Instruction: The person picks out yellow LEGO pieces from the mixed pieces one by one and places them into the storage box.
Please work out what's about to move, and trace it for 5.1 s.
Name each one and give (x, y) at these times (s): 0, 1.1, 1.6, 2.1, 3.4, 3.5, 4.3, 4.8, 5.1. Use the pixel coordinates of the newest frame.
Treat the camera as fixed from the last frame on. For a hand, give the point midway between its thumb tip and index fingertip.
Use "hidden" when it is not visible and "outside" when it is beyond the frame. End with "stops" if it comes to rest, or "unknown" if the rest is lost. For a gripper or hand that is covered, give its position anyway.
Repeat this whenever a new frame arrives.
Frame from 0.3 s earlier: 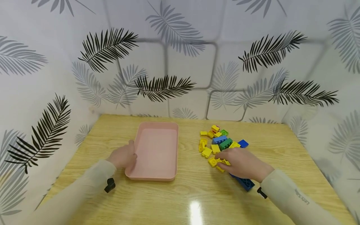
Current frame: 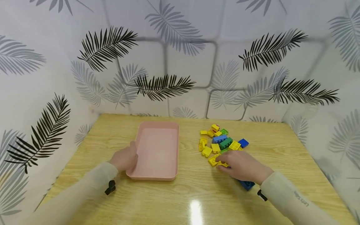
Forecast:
pink storage tray: (155, 151) (175, 150) (177, 149) stops
square yellow LEGO brick: (213, 161) (213, 161) (213, 161) (213, 161) (210, 149) (206, 145) (183, 139) (178, 140) (179, 145)
left hand: (140, 146) (156, 144) stops
right hand: (214, 161) (214, 161) (214, 160) (214, 157) (204, 148) (201, 146) (182, 139) (177, 140) (181, 140)

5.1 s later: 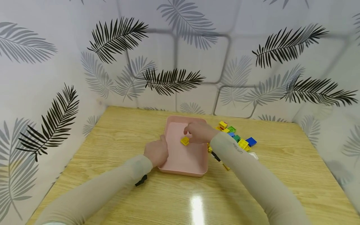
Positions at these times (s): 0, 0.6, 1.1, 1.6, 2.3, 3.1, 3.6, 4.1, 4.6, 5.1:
square yellow LEGO brick: (227, 167) (227, 167) (227, 167) (229, 163) (227, 159) (220, 148) (197, 132) (188, 129) (189, 134) (189, 134)
right hand: (187, 136) (209, 142) (222, 156) (225, 161) (222, 157) (214, 148) (196, 133) (187, 129) (188, 129) (199, 130)

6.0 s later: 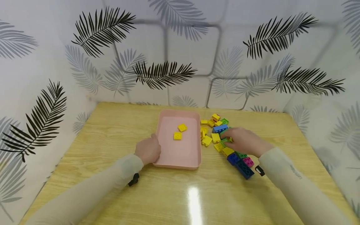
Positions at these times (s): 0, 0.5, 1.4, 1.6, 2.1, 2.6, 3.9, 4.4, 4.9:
square yellow LEGO brick: (228, 151) (228, 151) (225, 150) (225, 150) (226, 147) (203, 134) (168, 140) stops
right hand: (220, 140) (221, 146) (219, 149) (219, 149) (219, 146) (198, 135) (171, 134) (191, 134) (210, 138)

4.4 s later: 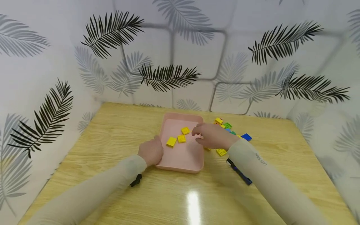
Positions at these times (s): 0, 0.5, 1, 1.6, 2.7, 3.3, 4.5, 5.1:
square yellow LEGO brick: (222, 152) (222, 152) (220, 151) (220, 153) (193, 136) (189, 135) (192, 139) (192, 139)
right hand: (194, 137) (213, 141) (216, 149) (216, 151) (190, 136) (189, 135) (219, 137) (237, 139)

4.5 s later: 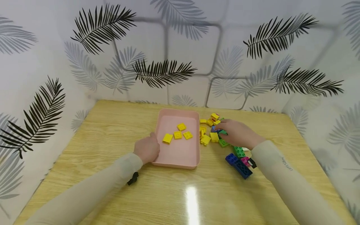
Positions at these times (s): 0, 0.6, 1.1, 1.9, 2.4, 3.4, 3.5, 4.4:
rectangular yellow LEGO brick: hidden (233, 136) (233, 135) (229, 129) (209, 126) (179, 124) (177, 124) (169, 127)
right hand: (215, 133) (233, 134) (228, 134) (223, 129) (204, 128) (177, 125) (175, 125) (170, 127)

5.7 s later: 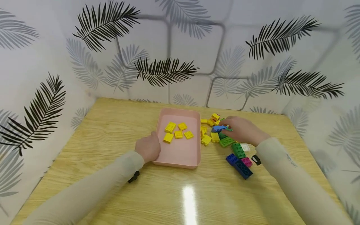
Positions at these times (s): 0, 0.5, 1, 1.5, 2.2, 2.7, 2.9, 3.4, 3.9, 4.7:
square yellow LEGO brick: (237, 138) (237, 138) (237, 137) (236, 137) (233, 132) (211, 125) (203, 124) (183, 132) (176, 141) (177, 146)
right hand: (218, 129) (231, 133) (232, 136) (232, 136) (228, 133) (207, 126) (199, 125) (181, 134) (176, 139) (192, 132)

